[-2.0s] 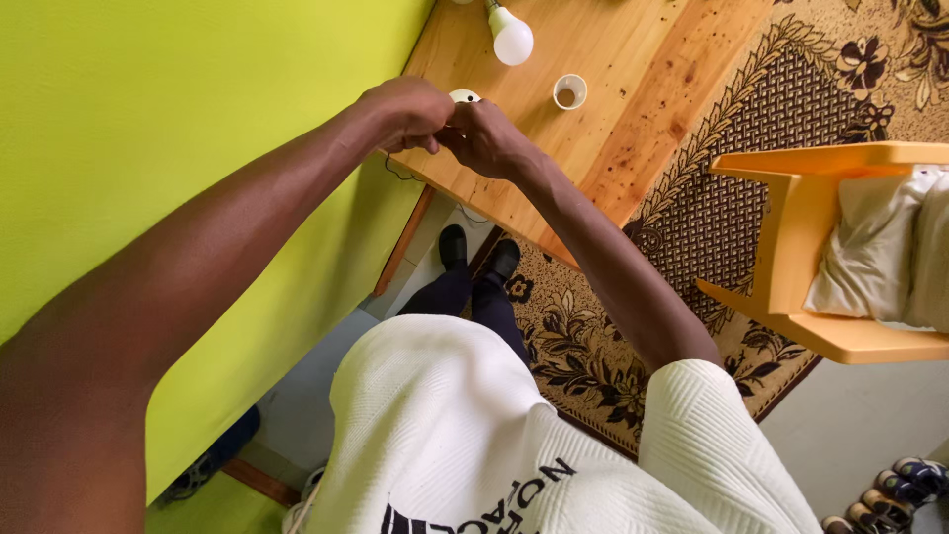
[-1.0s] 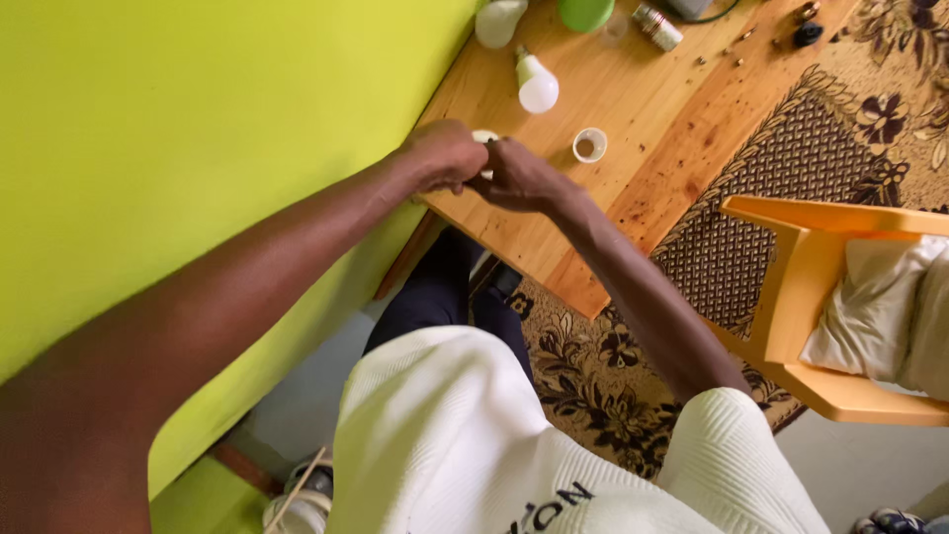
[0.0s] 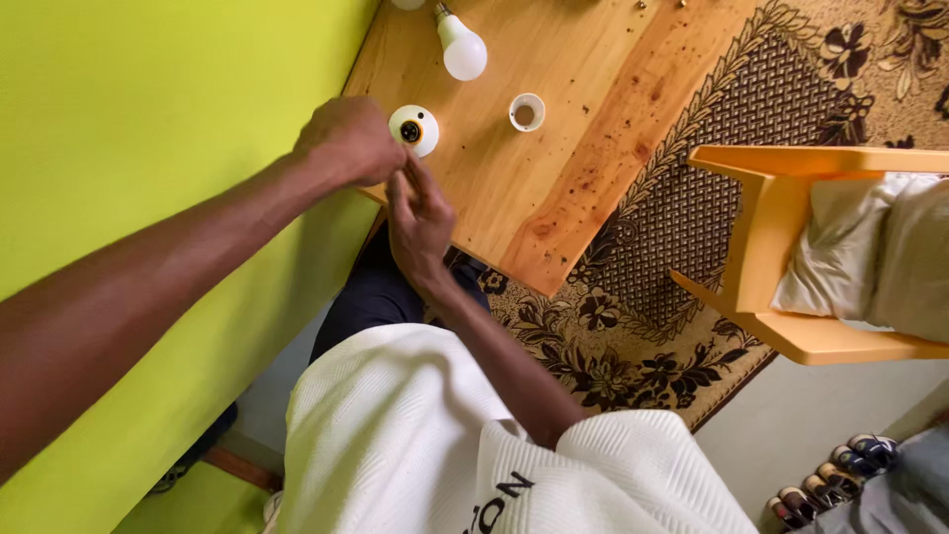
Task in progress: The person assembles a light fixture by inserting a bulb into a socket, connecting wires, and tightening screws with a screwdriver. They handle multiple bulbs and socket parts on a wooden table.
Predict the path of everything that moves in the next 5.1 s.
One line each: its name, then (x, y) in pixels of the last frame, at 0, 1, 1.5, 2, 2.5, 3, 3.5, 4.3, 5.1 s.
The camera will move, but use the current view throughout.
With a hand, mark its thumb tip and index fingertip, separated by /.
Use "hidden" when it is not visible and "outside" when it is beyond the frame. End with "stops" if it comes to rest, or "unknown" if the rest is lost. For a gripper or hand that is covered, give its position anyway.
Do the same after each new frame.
left hand: (390, 161)/(371, 164) (383, 147)/(387, 172) (379, 166)/(374, 181) (392, 167)/(363, 174) (376, 164)/(363, 171) (386, 183)/(381, 183) (398, 152)/(395, 173) (392, 168)/(380, 185) (400, 168)/(382, 181)
right hand: (394, 180)/(401, 163) (400, 145)/(384, 165) (387, 146)/(374, 160) (389, 154)/(372, 151) (392, 151)/(369, 147) (404, 165)/(378, 158) (407, 152)/(390, 154) (404, 157)/(384, 148) (398, 157)/(385, 148)

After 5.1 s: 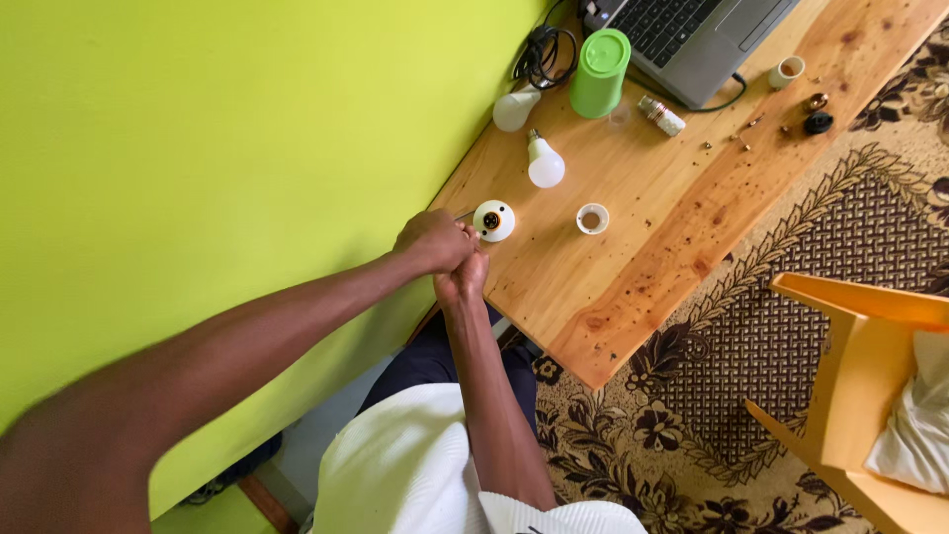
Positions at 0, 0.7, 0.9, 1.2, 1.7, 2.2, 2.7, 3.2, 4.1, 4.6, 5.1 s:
thin white screwdriver: (473, 233) (473, 228) (475, 235) (475, 235) (475, 235) (468, 240) (478, 237) (468, 238) (470, 227) (471, 219) (484, 211)
left hand: (469, 240)/(452, 249) (465, 220)/(464, 239) (469, 250)/(460, 250) (453, 260)/(448, 257) (466, 241)/(450, 256) (465, 244)/(454, 249) (472, 249)/(461, 251) (455, 253)/(448, 249) (480, 254)/(480, 252) (458, 240)/(440, 242) (474, 227)/(474, 219)
right hand: (471, 231)/(461, 222) (473, 228)/(462, 220) (474, 231)/(463, 223) (479, 235)/(461, 221) (470, 230)/(458, 221) (473, 232)/(465, 224) (470, 230)/(458, 220) (476, 228)/(469, 217) (496, 238)/(480, 222) (479, 233)/(515, 199) (481, 229)/(518, 205)

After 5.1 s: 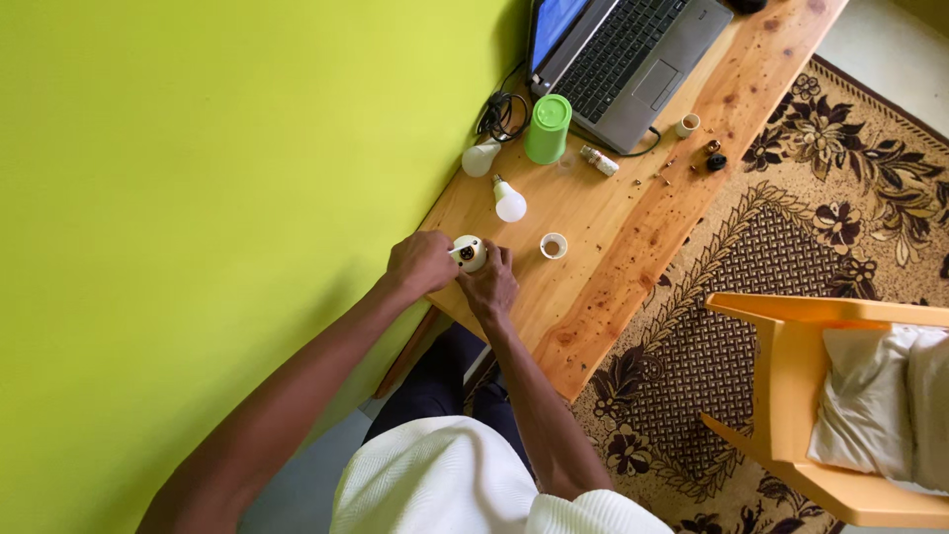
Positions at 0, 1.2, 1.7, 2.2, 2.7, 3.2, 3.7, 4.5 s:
left hand: (447, 266)/(446, 259) (447, 254)/(440, 252) (465, 248)/(455, 260) (456, 255)/(444, 256) (455, 260)/(450, 260) (487, 217)/(478, 199) (515, 200)/(504, 220) (528, 236)/(513, 246)
right hand: (453, 268)/(484, 243) (459, 240)/(442, 236) (460, 228)/(453, 222) (463, 239)/(459, 232) (469, 244)/(452, 232) (495, 240)/(493, 224) (466, 257)/(451, 235) (513, 240)/(494, 228)

